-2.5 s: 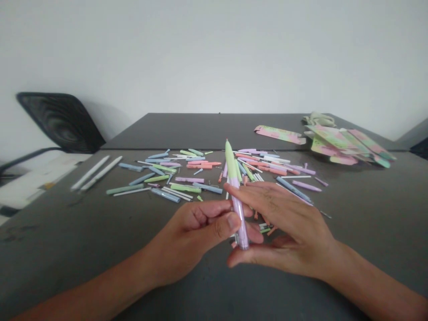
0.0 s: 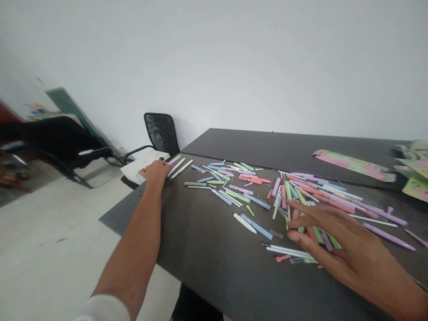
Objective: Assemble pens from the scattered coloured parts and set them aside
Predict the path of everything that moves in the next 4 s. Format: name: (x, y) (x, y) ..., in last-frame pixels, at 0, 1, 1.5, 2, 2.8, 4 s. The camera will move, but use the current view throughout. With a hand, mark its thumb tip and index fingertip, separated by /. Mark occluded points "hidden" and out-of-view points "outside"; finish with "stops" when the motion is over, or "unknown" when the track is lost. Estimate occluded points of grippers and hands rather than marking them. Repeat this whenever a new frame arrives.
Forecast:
left hand: (171, 167)/(164, 165) (171, 168)/(165, 165) (173, 169)/(168, 166) (173, 166)/(168, 163) (230, 178)/(229, 175) (245, 175)/(245, 169)
right hand: (297, 236)/(286, 208) (299, 232)/(285, 212) (299, 232)/(284, 213) (298, 229)/(286, 215) (314, 210)/(305, 201) (307, 213)/(300, 207)

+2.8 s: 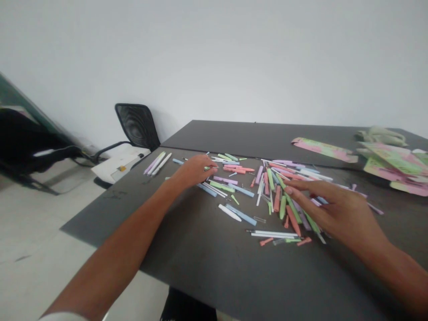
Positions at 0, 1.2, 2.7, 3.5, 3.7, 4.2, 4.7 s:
green pen barrel: hidden hidden hidden (265, 172) (267, 176) (267, 200) (268, 208)
left hand: (214, 169)/(214, 166) (229, 165)/(229, 160) (236, 168)/(235, 171) (242, 164)/(242, 174) (257, 183)/(261, 180) (266, 198)/(275, 192) (270, 204)/(277, 193)
right hand: (294, 193)/(286, 185) (287, 196)/(281, 191) (264, 171)/(270, 172) (266, 157)/(265, 155) (272, 171)/(268, 162) (271, 206)/(262, 191) (272, 216)/(263, 196)

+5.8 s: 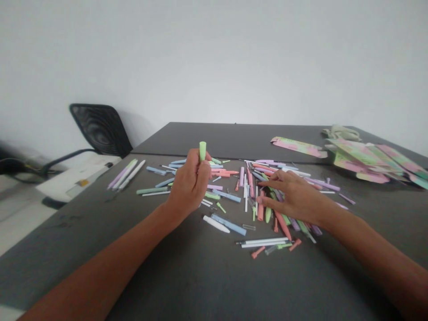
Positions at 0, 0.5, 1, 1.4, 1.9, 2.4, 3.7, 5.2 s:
green pen barrel: (203, 155) (204, 155) (206, 155) (206, 151) (208, 152) (207, 154) (218, 174) (251, 224)
thin coral plunger rod: (237, 185) (237, 185) (237, 185) (238, 187) (238, 188) (237, 175) (248, 189) (303, 279)
left hand: (205, 161)/(210, 163) (205, 162)/(210, 164) (204, 162)/(211, 165) (203, 160)/(208, 165) (205, 161)/(208, 166) (207, 160)/(208, 169) (248, 189)/(240, 194) (291, 274)/(296, 275)
right hand: (260, 197)/(258, 185) (269, 193)/(267, 192) (251, 188)/(243, 186) (244, 187)/(239, 186) (240, 187)/(238, 187) (238, 177)/(239, 181) (270, 199)/(251, 182) (279, 199)/(279, 197)

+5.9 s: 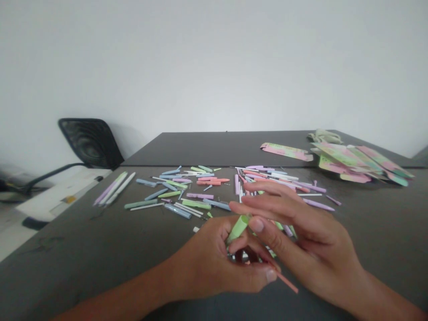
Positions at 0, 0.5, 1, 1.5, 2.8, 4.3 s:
green pen barrel: (237, 229) (236, 235) (220, 204) (213, 196) (244, 231) (231, 211)
thin coral plunger rod: (286, 281) (275, 254) (265, 230) (252, 213) (256, 223) hidden
left hand: (274, 275)/(272, 274) (281, 273)/(259, 264) (263, 225)/(224, 230) (250, 212)/(215, 219) (243, 227)/(226, 254) (235, 206)/(233, 233)
right hand: (254, 221)/(235, 203) (263, 236)/(235, 205) (306, 192)/(252, 197) (254, 204)/(250, 207) (261, 215)/(246, 204) (276, 191)/(264, 162)

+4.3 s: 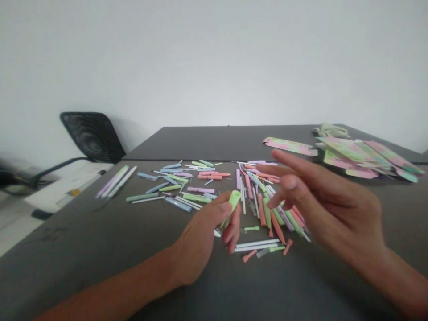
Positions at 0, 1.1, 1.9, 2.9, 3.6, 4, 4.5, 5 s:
green pen barrel: (231, 205) (215, 173) (219, 186) (218, 192) (222, 196) (224, 199) (226, 202) (228, 203)
coral plunger piece: (288, 247) (288, 247) (288, 247) (288, 247) (311, 261) (336, 267) stops
left hand: (235, 200)/(233, 227) (222, 172)/(221, 166) (221, 178)/(228, 180) (219, 184)/(227, 184) (223, 189)/(231, 193) (226, 193)/(233, 196) (229, 197)/(237, 202) (229, 198)/(238, 203)
right hand: (279, 184)/(267, 154) (272, 242)/(270, 242) (263, 220)/(261, 223) (260, 201)/(255, 194) (266, 199)/(260, 195) (262, 191)/(259, 190) (261, 192)/(255, 182) (258, 191)/(252, 184)

